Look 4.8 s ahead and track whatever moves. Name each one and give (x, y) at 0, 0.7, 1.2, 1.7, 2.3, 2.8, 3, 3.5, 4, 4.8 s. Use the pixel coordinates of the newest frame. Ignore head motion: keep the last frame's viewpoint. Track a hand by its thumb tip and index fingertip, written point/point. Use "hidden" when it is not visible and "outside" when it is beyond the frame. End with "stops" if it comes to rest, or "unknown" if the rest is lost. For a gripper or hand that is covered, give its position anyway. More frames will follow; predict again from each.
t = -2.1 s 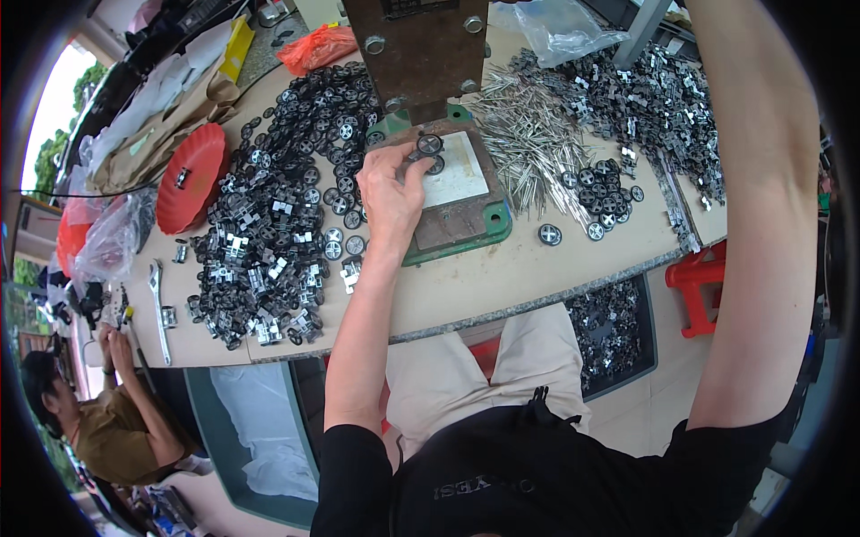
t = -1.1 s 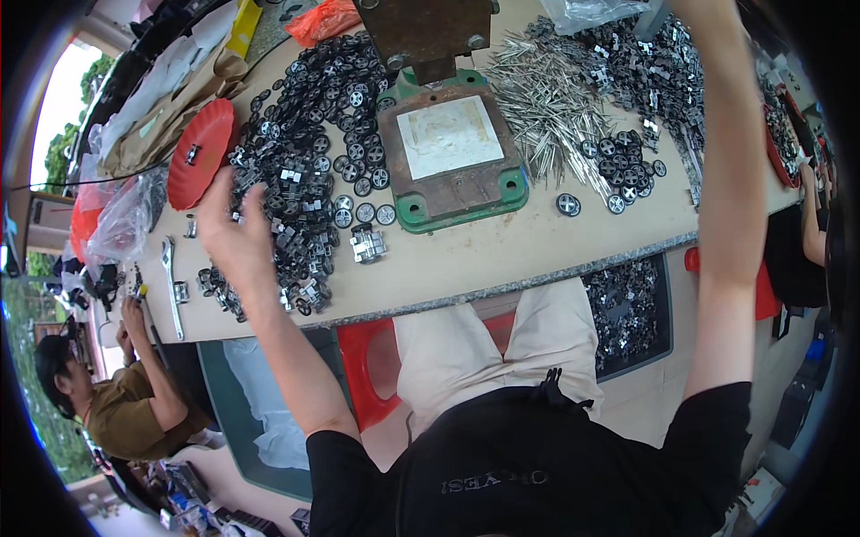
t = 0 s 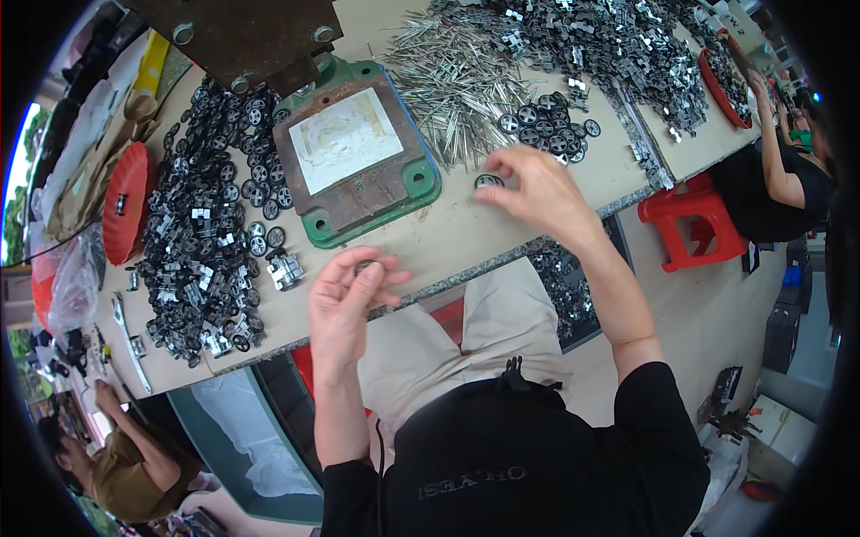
black and silver toy wheel: (367, 271) (413, 262) (429, 260) (434, 262) (431, 265) (431, 265) (431, 265) (430, 267) (435, 266) (444, 264)
black and silver toy wheel: (488, 184) (459, 218) stops
thin metal axle pin: hidden hidden (454, 182) (439, 247) (442, 247) hidden hidden hidden hidden (467, 250)
black and silver toy chassis: (576, 93) (576, 93) (576, 93) (576, 93) (576, 93) (576, 93) (576, 93) (571, 103) (562, 115) (494, 222)
bunch of toy wheels: (551, 128) (551, 128) (551, 128) (551, 128) (551, 128) (529, 140) (510, 158) stops
left hand: (369, 268)/(372, 245) (398, 266)/(415, 235) (411, 265)/(423, 232) (419, 270)/(430, 237) (416, 268)/(429, 240) unknown
right hand: (482, 185)/(495, 167) (486, 159)/(495, 157) (470, 193)/(467, 185) (448, 251)/(444, 240) (518, 151)/(511, 135) (523, 138)/(536, 118) (501, 156)/(511, 134) (562, 101)/(573, 102) (550, 127)/(554, 108) (493, 242)/(492, 203)

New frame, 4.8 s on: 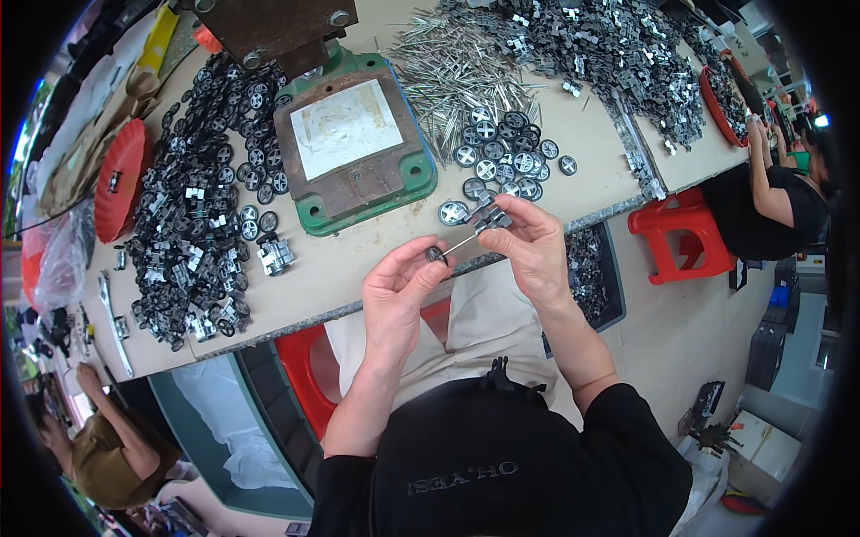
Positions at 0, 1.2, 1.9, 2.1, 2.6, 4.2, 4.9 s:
black and silver toy wheel: (435, 256) (433, 264) (413, 258) (414, 258) (412, 260) (333, 129) hidden
black and silver toy wheel: (453, 212) (453, 212) (456, 231) (458, 232) (460, 233) (325, 107) hidden
black and silver toy chassis: (488, 217) (444, 251) (426, 244) (428, 246) (426, 248) (311, 126) hidden
left hand: (438, 266)/(433, 236) (431, 275)/(425, 242) (409, 265)/(408, 238) (417, 267)/(411, 240) (418, 273)/(406, 242) (337, 127)/(321, 115) (172, 159)/(144, 152)
right hand: (486, 237)/(486, 199) (463, 259)/(459, 238) (465, 242)/(448, 215) stops

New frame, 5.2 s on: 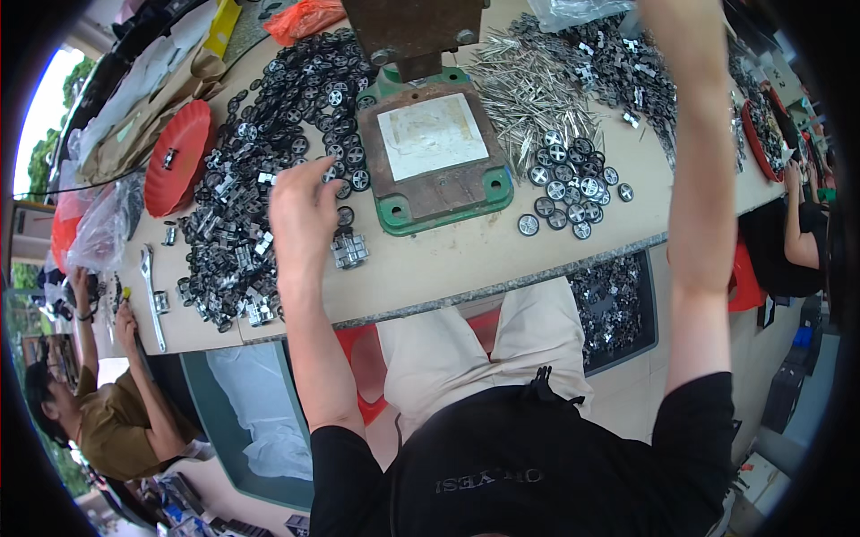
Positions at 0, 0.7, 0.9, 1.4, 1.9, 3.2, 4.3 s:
black and silver toy wheel: hidden (414, 238) (460, 258) (474, 259) (486, 260) stops
left hand: (314, 197)/(304, 173) (406, 247)/(405, 212) (447, 266)/(457, 234) (460, 263)/(472, 234) (472, 264)/(483, 235) (472, 263)/(484, 244) (476, 262)/(489, 240)
right hand: outside (542, 157)/(536, 150) (530, 151)/(531, 150) (531, 151)/(531, 147) (519, 234)/(515, 225) (556, 208)/(552, 187) (624, 155)/(623, 147)

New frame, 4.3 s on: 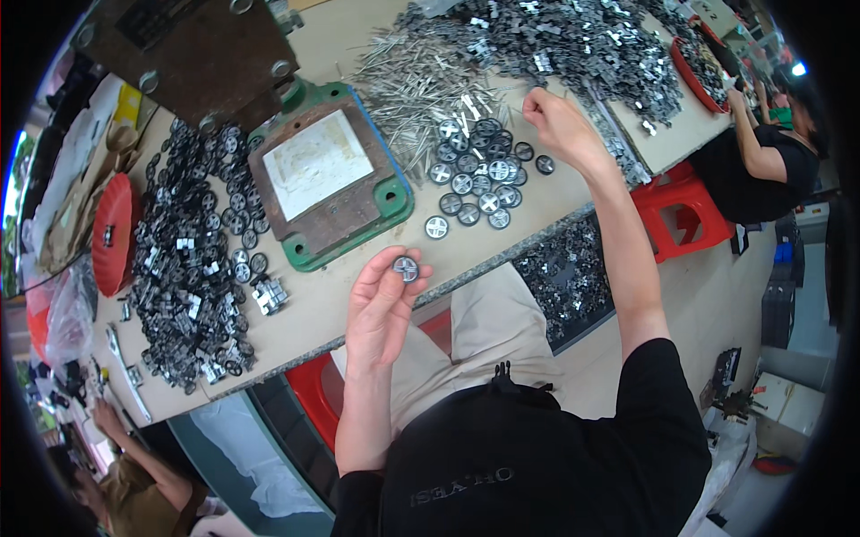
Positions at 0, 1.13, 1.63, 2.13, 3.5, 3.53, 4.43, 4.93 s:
black and silver toy wheel: (406, 268) (420, 269) (418, 271) (417, 266) (420, 264) (419, 265) (414, 271) (425, 266)
thin metal axle pin: hidden (428, 260) (426, 255) (425, 250) (442, 252) (441, 252) (433, 257) (456, 246)
black and silver toy chassis: (535, 87) (535, 87) (535, 87) (538, 86) (459, 229) (460, 229) (453, 230) (431, 255)
left hand: (388, 273)/(397, 247) (405, 274)/(415, 247) (404, 274)/(412, 249) (403, 267)/(413, 244) (418, 273)/(413, 249) (419, 273)/(413, 249) (420, 279)/(406, 255) (422, 277)/(413, 249)
right hand: (527, 118)/(525, 110) (441, 257)/(438, 251) (446, 265)/(438, 247) (533, 89)/(551, 83) (461, 246)/(450, 240) (461, 248)/(451, 241) (458, 247)/(452, 230) (442, 267)/(436, 241)

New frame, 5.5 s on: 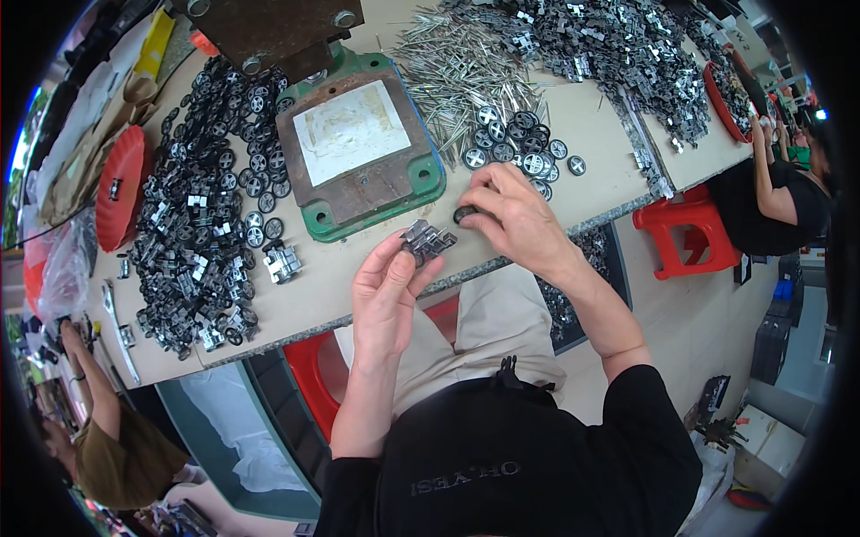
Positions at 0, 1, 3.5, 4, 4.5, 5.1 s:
black and silver toy wheel: (413, 255) (417, 256) (361, 116) (321, 121) hidden hidden
black and silver toy chassis: (427, 240) (433, 246) (331, 111) (293, 114) hidden hidden
black and silver toy wheel: (465, 215) (462, 231) (352, 93) (309, 101) hidden hidden
left hand: (402, 256)/(406, 232) (417, 262)/(411, 237) (351, 120)/(334, 113) (350, 100)/(337, 90) (159, 232)/(138, 225) (152, 254)/(148, 248)
right hand: (473, 218)/(465, 196) (473, 245)/(469, 223) unknown

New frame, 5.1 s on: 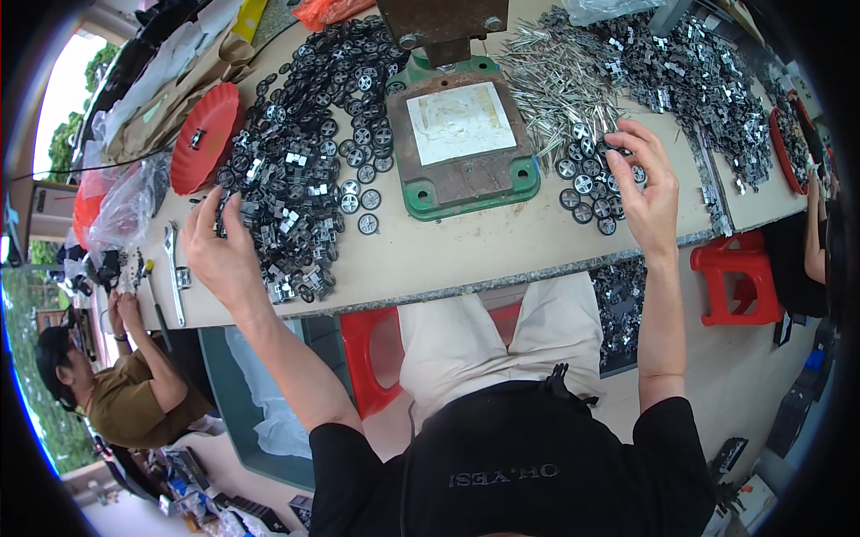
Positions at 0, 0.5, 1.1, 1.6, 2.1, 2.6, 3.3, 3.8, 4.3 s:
black and silver toy wheel: (368, 224) (381, 219) (501, 236) (502, 234) (506, 238) (511, 240) (518, 236) stops
thin metal axle pin: hidden hidden hidden hidden (510, 225) (521, 235) (529, 231) (534, 229) (545, 234)
black and silver toy chassis: hidden hidden hidden hidden hidden hidden (629, 73) (611, 138) (573, 212)
left hand: (244, 195)/(239, 189) (391, 223)/(385, 209) (490, 238)/(501, 215) (491, 237)/(502, 212) (497, 240)/(507, 215) (502, 246)/(510, 219) (501, 241)/(514, 217) (505, 242)/(510, 213) (519, 249)/(519, 218)
right hand: (617, 154)/(612, 139) (584, 163)/(582, 155) (551, 146)/(555, 142) (550, 169)/(540, 150) (519, 229)/(515, 218) (527, 238)/(527, 231) (619, 76)/(625, 65) (617, 142)/(608, 135) (577, 226)/(574, 207)

